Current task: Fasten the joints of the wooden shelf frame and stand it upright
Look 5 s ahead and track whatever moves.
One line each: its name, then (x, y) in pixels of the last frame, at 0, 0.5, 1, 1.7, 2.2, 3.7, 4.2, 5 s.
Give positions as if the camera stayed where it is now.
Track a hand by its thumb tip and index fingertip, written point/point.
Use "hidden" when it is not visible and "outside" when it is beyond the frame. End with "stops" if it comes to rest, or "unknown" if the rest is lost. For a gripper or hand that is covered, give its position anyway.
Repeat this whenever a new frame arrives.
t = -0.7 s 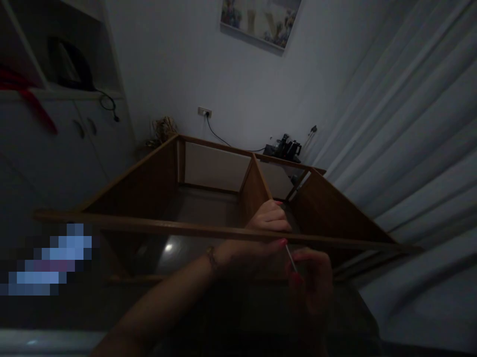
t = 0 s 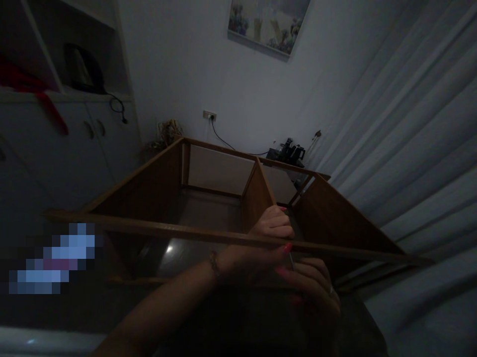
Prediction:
left hand: (293, 248)/(286, 246) (293, 249)/(286, 247) (284, 267)/(295, 240) (302, 253)/(281, 244) (308, 248)/(283, 246) stops
right hand: (293, 294)/(280, 277) (284, 285)/(287, 268) (286, 287)/(293, 271) (290, 277)/(290, 274) (291, 280)/(284, 272) (299, 273)/(297, 288) (291, 278)/(278, 271) (273, 317)/(258, 310)

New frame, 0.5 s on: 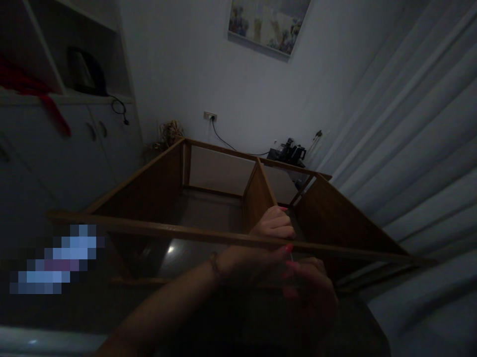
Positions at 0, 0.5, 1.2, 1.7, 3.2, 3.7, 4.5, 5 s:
small metal hex key: (291, 259) (291, 256) (292, 258) (292, 258) (296, 268) hidden hidden hidden
left hand: (294, 249)/(287, 247) (285, 268)/(296, 240) (303, 253)/(282, 245) (309, 249)/(284, 246) (307, 248)/(280, 245) (307, 247)/(281, 247) (309, 248)/(283, 247) (305, 244)/(282, 246)
right hand: (285, 285)/(288, 269) (287, 287)/(294, 272) (291, 277)/(291, 275) (292, 281)/(285, 273) (300, 274)/(298, 288) (292, 279)/(279, 272) (274, 318)/(259, 311) (258, 317)/(245, 311)

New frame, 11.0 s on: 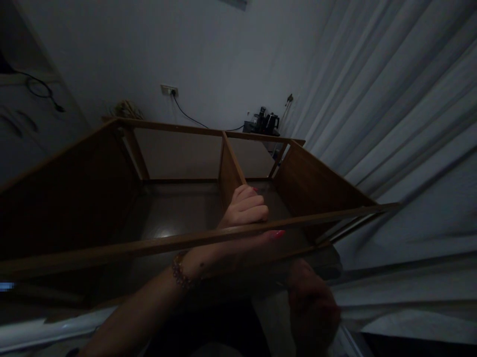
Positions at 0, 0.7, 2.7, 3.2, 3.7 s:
small metal hex key: hidden (272, 288) hidden (264, 240) (261, 242)
left hand: (288, 231)/(258, 230) (280, 225)/(260, 228) (269, 230)/(269, 222) (260, 230)/(264, 223) (258, 227)/(265, 224)
right hand: (327, 309)/(287, 303) (310, 305)/(280, 306) (299, 283)/(273, 250) (280, 262)/(258, 256) (269, 261)/(249, 257)

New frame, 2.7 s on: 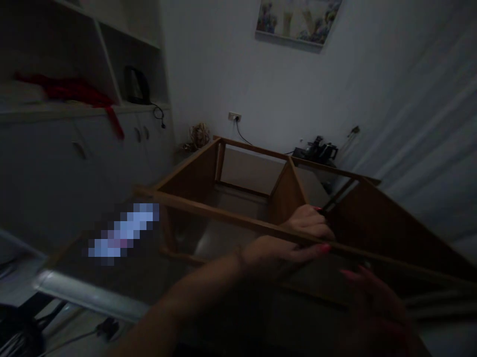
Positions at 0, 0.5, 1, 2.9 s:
left hand: (332, 254)/(330, 248) (326, 248)/(326, 246) (325, 244)/(326, 247) (332, 242)/(325, 245)
right hand: (374, 314)/(337, 274) (351, 284)/(325, 270) (338, 278)/(316, 267) (360, 303)/(322, 271)

